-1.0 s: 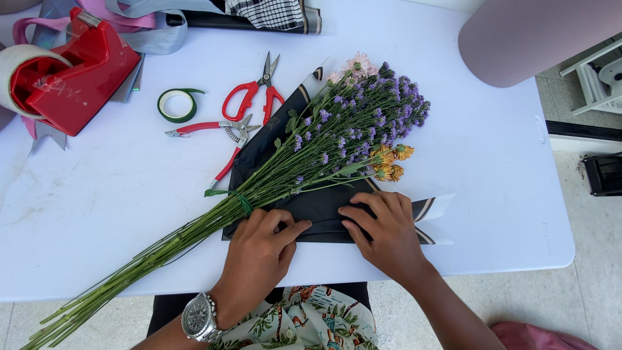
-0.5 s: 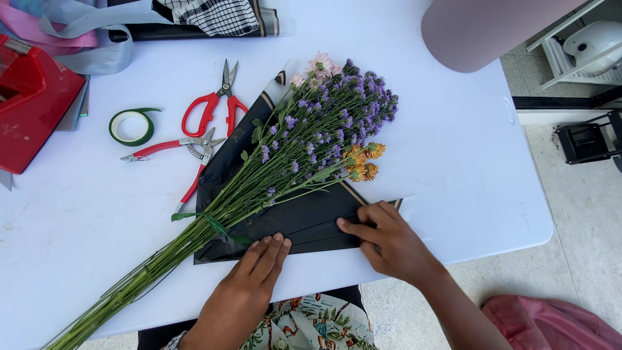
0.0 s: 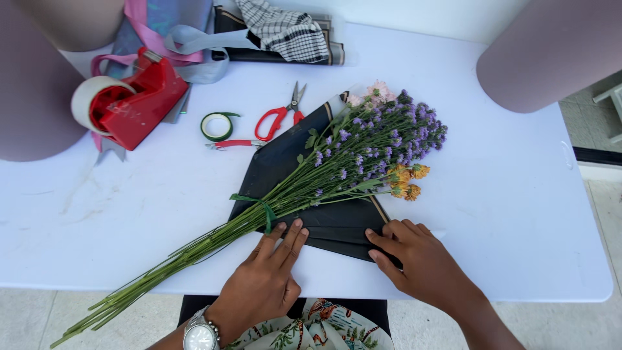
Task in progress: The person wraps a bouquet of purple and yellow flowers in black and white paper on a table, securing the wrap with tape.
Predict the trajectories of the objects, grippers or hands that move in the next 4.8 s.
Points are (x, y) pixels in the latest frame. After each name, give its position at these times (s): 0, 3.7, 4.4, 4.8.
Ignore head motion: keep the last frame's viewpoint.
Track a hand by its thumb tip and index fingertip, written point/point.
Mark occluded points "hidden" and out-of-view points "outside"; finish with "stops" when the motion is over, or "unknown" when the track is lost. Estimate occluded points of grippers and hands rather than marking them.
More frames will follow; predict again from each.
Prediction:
black wrapping paper with white border: (316, 214) hidden (289, 205) (301, 212)
piece of clear tape: hidden (186, 66) (310, 216) (346, 219)
right hand: (377, 255)/(372, 242) (200, 49)/(201, 51) (299, 229)/(295, 211) (353, 230)/(350, 214)

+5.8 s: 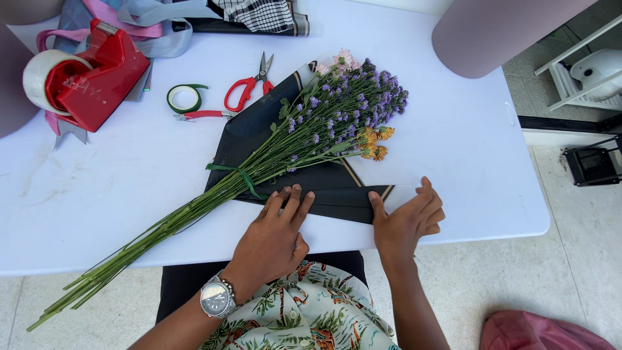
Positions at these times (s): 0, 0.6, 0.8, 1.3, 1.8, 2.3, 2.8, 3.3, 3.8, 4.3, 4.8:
black wrapping paper with white border: (296, 178) (297, 179) (296, 178) (288, 180) (290, 180) (291, 178) (285, 174) (268, 163) (204, 124) stops
piece of clear tape: (420, 189) (340, 178) (332, 187) (323, 191) (318, 188) (318, 185) (315, 185) (316, 187) stops
left hand: (298, 239)/(310, 199) (301, 246)/(309, 205) (304, 246)/(309, 202) (303, 239)/(311, 199) (304, 236)/(312, 203) (303, 240)/(304, 207) (294, 227)/(303, 198) (270, 212)/(273, 198) (131, 115)/(134, 112) (104, 34)/(101, 45) (85, 21)/(91, 25)
right hand: (366, 192)/(416, 177) (348, 172)/(344, 177) (333, 179)/(326, 182) (324, 184)/(311, 170) (321, 188)/(309, 170) (329, 187)/(325, 179) (334, 198)/(322, 190) (304, 181)/(301, 182) (159, 71)/(155, 69) (126, 18)/(110, 16) (104, 12)/(112, 20)

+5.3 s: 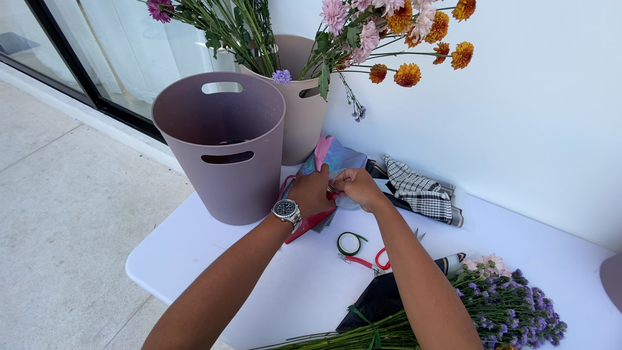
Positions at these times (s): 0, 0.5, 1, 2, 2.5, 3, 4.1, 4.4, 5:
black wrapping paper with white border: (386, 297) (386, 297) (386, 297) outside outside outside outside outside outside
piece of clear tape: (331, 187) (329, 189) (330, 194) outside outside outside outside outside outside
left hand: (331, 199)/(327, 177) (327, 202)/(324, 184) (329, 204)/(319, 191) outside outside outside outside outside outside
right hand: (334, 184)/(335, 184) (336, 184)/(338, 186) (332, 189)/(334, 192) outside outside outside outside outside outside

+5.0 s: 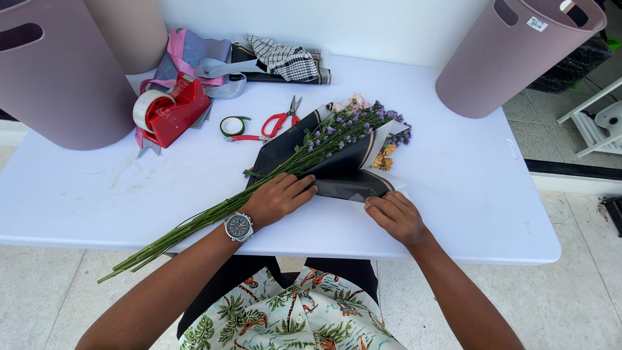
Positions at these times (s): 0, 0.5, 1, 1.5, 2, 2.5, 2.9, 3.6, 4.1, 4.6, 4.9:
black wrapping paper with white border: (330, 172) (332, 168) (330, 163) (329, 181) (330, 185) (330, 182) (330, 183) (329, 178) (330, 185) (334, 175) (334, 172)
piece of clear tape: (357, 198) (358, 180) (339, 183) (349, 211) (357, 225) (359, 210) hidden hidden hidden hidden hidden
left hand: (304, 196)/(314, 193) (311, 206)/(308, 193) (305, 190)/(316, 185) (304, 189)/(310, 176) (303, 191)/(303, 184) (315, 227)/(317, 212) (308, 222)/(308, 221) (304, 212)/(309, 209) (314, 221)/(318, 215) (318, 210)/(325, 203) (317, 209)/(323, 202)
right hand: (364, 200)/(365, 207) (370, 187)/(366, 187) (351, 186)/(349, 186) (361, 216)/(353, 212) (369, 232)/(366, 232) (362, 219)/(359, 220) (368, 228)/(361, 226) (363, 194)/(358, 192) (377, 214)/(375, 214) (369, 195)/(363, 188) (368, 193)/(359, 184)

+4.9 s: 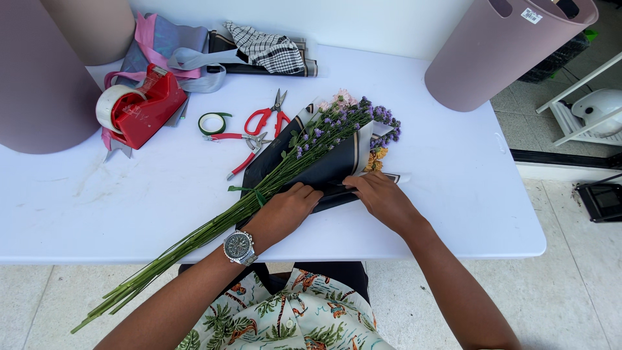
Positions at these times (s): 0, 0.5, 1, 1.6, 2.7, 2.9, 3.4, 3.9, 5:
piece of clear tape: hidden (342, 191) (379, 180) (415, 169) (342, 198) (323, 205) (325, 192) (334, 197) (334, 195)
left hand: (307, 213)/(313, 205) (305, 217)/(314, 213) (305, 222)/(311, 215) (302, 223)/(308, 217) (300, 217)/(307, 213) (299, 218)/(306, 214) (298, 219)/(311, 212) (307, 229)/(308, 214) (312, 234)/(326, 208)
right hand: (360, 196)/(350, 187) (355, 194)/(345, 190) (378, 181)/(371, 179) (415, 166)/(418, 164) (362, 184)/(387, 188) (342, 197)/(332, 204) (343, 196)/(328, 189) (354, 201)/(338, 196) (340, 189)/(341, 191)

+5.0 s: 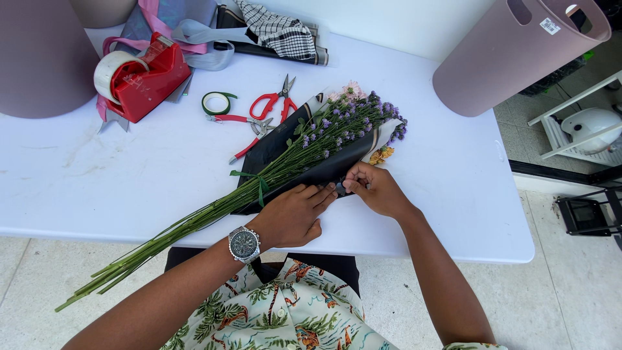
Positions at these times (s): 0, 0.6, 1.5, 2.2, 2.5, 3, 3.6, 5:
black wrapping paper with white border: (323, 170) (321, 172) (324, 170) (326, 183) (324, 180) (324, 180) (325, 167) (326, 171)
left hand: (316, 225)/(331, 200) (310, 224)/(321, 205) (322, 222)/(326, 203) (300, 224)/(308, 206) (296, 228)/(303, 208) (283, 220)/(301, 200) (302, 185)/(309, 169) (296, 211)/(299, 182)
right hand: (347, 182)/(348, 184) (346, 186)/(346, 191) (343, 188)/(347, 182) (349, 210)/(342, 194) (337, 219)/(338, 196) (347, 205)/(359, 184) (336, 191)/(332, 187) (342, 217)/(340, 210)

